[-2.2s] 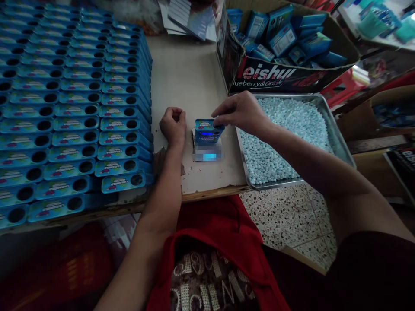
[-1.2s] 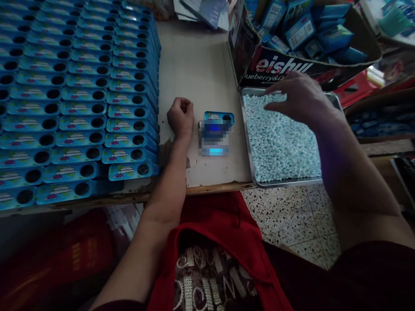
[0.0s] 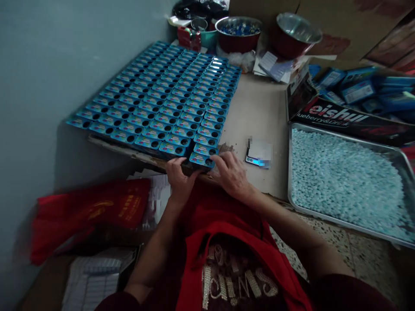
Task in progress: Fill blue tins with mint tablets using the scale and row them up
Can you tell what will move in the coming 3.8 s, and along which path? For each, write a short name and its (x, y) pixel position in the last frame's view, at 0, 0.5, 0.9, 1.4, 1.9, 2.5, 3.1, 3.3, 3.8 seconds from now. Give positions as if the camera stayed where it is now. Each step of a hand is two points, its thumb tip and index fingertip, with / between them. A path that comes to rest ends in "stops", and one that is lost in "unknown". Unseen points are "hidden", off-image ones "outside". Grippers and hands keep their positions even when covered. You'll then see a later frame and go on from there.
blue mint tin: hidden hidden hidden hidden (345, 63) (322, 145) (299, 154) (323, 141) (317, 151)
left hand: (201, 165)/(185, 158) (236, 197)/(245, 200) (279, 181)/(287, 182) (321, 93)/(334, 89) (349, 73)/(349, 66) (317, 151)/(326, 137) (290, 156)/(295, 151) (314, 155)/(328, 136) (320, 158)/(327, 149)
right hand: (210, 169)/(208, 158) (316, 178)/(328, 169) (312, 168)/(313, 164) (354, 154)/(352, 154) (318, 161)/(327, 150) (358, 149)/(356, 154) (370, 153)/(372, 149) (369, 154)/(374, 151) (372, 154)/(377, 154)

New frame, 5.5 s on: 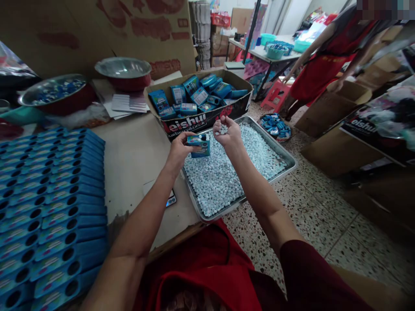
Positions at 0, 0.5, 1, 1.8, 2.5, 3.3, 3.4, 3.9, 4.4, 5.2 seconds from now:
left hand: (203, 148)/(197, 137) (207, 147)/(203, 135) (205, 145)/(198, 134) (200, 153)/(196, 141) (205, 154)/(200, 142) (211, 149)/(205, 138) (212, 148)/(206, 138) (203, 147)/(196, 136) (201, 152)/(195, 141) (203, 153)/(199, 142)
right hand: (222, 116)/(223, 118) (221, 103)/(217, 115) (232, 111)/(221, 125) (217, 121)/(216, 130) (221, 106)/(210, 119) (223, 103)/(211, 112) (226, 103)/(211, 111) (222, 111)/(214, 120) (206, 157)/(211, 158) (213, 111)/(207, 115)

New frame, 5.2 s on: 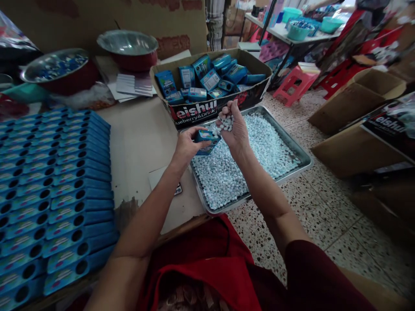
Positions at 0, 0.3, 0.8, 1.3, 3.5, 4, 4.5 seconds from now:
blue mint tin: (206, 141) (206, 139) (209, 140) (209, 140) hidden hidden (154, 178)
handful of mint tablets: (226, 124) (230, 123) (239, 128) (220, 129) hidden hidden hidden
left hand: (212, 143)/(208, 131) (211, 143)/(207, 130) (211, 144)/(206, 132) (218, 140)/(210, 130) outside outside (150, 308)/(149, 291)
right hand: (227, 96)/(220, 102) (237, 100)/(233, 104) (238, 116)/(240, 115) (223, 100)/(219, 110) unknown

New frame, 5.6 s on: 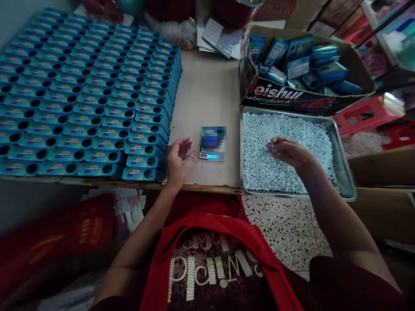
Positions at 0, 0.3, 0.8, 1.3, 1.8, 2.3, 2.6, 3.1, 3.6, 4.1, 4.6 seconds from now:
pinch of mint tablets: hidden hidden hidden hidden hidden hidden (274, 142) (256, 136) (228, 125) (227, 125) (258, 133)
left hand: (195, 152)/(188, 140) (194, 163)/(195, 156) (192, 170)/(196, 166) (193, 170)/(196, 167) stops
right hand: (269, 147)/(272, 144) (241, 141)/(243, 139) (226, 128)/(221, 134) (223, 129)/(217, 130) (237, 121)/(239, 118) (262, 149)/(259, 145) (269, 142)/(272, 138) (248, 142)/(251, 138) (222, 133)/(221, 132) (219, 135)/(221, 128) (254, 133)/(256, 123)

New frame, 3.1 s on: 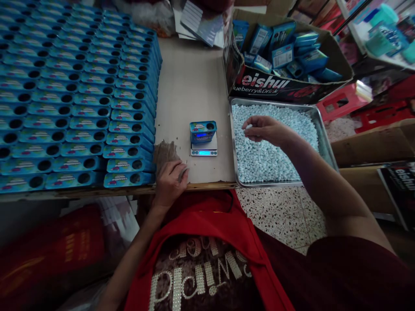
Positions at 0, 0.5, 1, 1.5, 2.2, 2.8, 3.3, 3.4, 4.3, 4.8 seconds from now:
pinch of mint tablets: (248, 128) (218, 118) (217, 118) (249, 125) (222, 117) (213, 122) hidden hidden hidden hidden
right hand: (240, 134)/(243, 130) (213, 127)/(212, 126) (209, 129)/(211, 121) (245, 125)/(246, 114) (215, 121)/(217, 114) (211, 127)/(209, 123) (217, 106)/(217, 103) (216, 103)/(219, 101) (220, 105)/(221, 106) (223, 116)/(223, 113)

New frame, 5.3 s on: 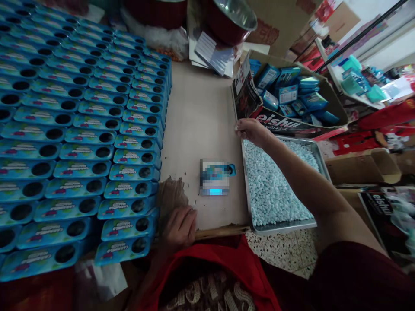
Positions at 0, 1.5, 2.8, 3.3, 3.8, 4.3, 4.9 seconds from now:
right hand: (236, 133)/(236, 133) (257, 181)/(254, 173) (227, 172)/(225, 167) (227, 170)/(226, 162) (258, 170)/(256, 166) (256, 185)/(251, 177) (263, 179)/(258, 177)

